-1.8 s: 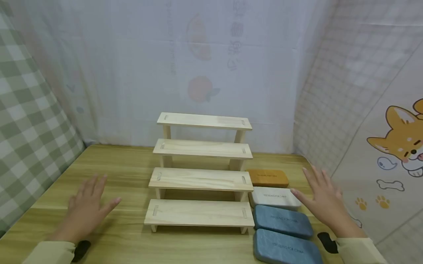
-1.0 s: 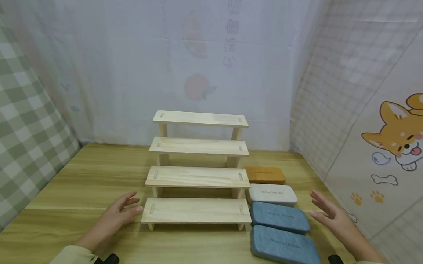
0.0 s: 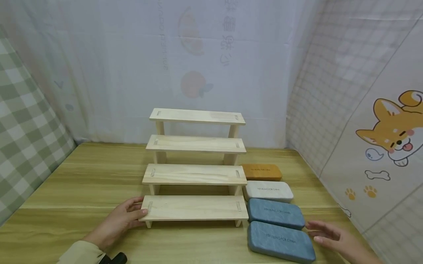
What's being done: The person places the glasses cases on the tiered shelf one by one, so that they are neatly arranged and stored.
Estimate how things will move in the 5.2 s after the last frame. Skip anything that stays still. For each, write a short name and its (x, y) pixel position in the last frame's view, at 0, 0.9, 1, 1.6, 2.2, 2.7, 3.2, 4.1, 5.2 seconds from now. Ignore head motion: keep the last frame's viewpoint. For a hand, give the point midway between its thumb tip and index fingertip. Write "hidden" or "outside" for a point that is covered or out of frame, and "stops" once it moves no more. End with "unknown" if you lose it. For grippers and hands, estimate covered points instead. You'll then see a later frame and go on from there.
blue glasses case: (281, 241) (281, 241) (281, 240) (282, 241) (285, 239) (291, 220) (279, 188) (246, 138) (212, 111)
right hand: (318, 232) (302, 240) (302, 241) (302, 242) (308, 237) (315, 223) (303, 192) (268, 141) (233, 111)

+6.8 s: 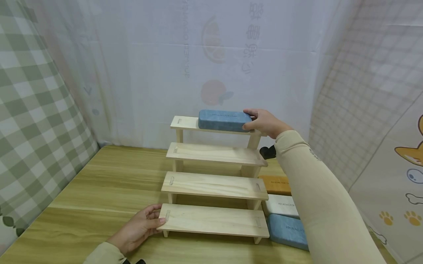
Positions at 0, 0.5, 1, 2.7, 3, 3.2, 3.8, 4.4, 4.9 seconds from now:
blue glasses case: (291, 232) (291, 232) (291, 232) (291, 232) (291, 232) (291, 232) (303, 234) (303, 234) (306, 234)
right hand: (247, 118) (253, 114) (279, 121) (329, 211) (327, 222) (327, 227) (325, 234) (323, 238) (327, 234)

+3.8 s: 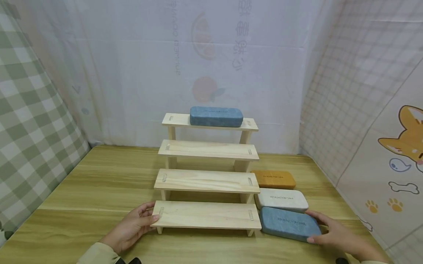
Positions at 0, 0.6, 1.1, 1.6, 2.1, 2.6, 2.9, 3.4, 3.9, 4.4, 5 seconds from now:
blue glasses case: (291, 224) (292, 224) (295, 224) (307, 213) (307, 196) (291, 179) (278, 167) (253, 152) (233, 144) (219, 144) (214, 145)
right hand: (314, 225) (313, 228) (316, 225) (330, 215) (329, 200) (316, 179) (299, 169) (275, 153) (254, 144) (240, 142) (234, 142)

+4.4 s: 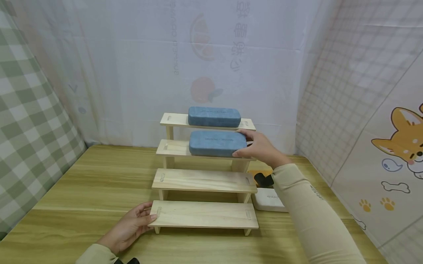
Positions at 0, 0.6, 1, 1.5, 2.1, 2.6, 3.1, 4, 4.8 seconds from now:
white glasses case: (270, 200) (270, 200) (270, 200) (270, 200) (270, 200) (270, 200) (270, 200) (270, 200) (280, 197)
right hand: (238, 142) (232, 142) (231, 143) (231, 142) (244, 142) (271, 148) (288, 163) (299, 191) (297, 200)

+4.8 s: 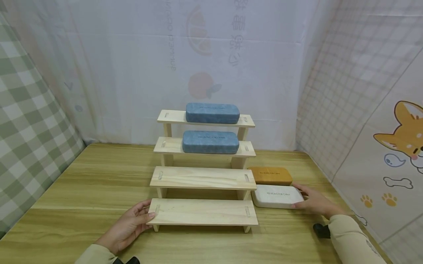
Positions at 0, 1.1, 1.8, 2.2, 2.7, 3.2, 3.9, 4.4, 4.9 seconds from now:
white glasses case: (279, 197) (280, 196) (291, 185) (289, 181) (273, 178) (253, 175) (228, 173) (217, 172) (212, 174)
right hand: (297, 196) (299, 197) (313, 188) (312, 184) (296, 180) (275, 178) (250, 173) (237, 173) (232, 175)

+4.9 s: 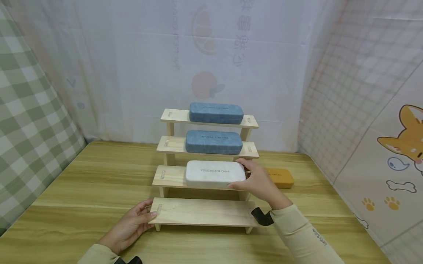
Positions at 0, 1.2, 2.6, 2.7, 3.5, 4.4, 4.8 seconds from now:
right hand: (235, 175) (236, 174) (285, 166) (285, 167) (287, 175) (288, 179) (288, 180)

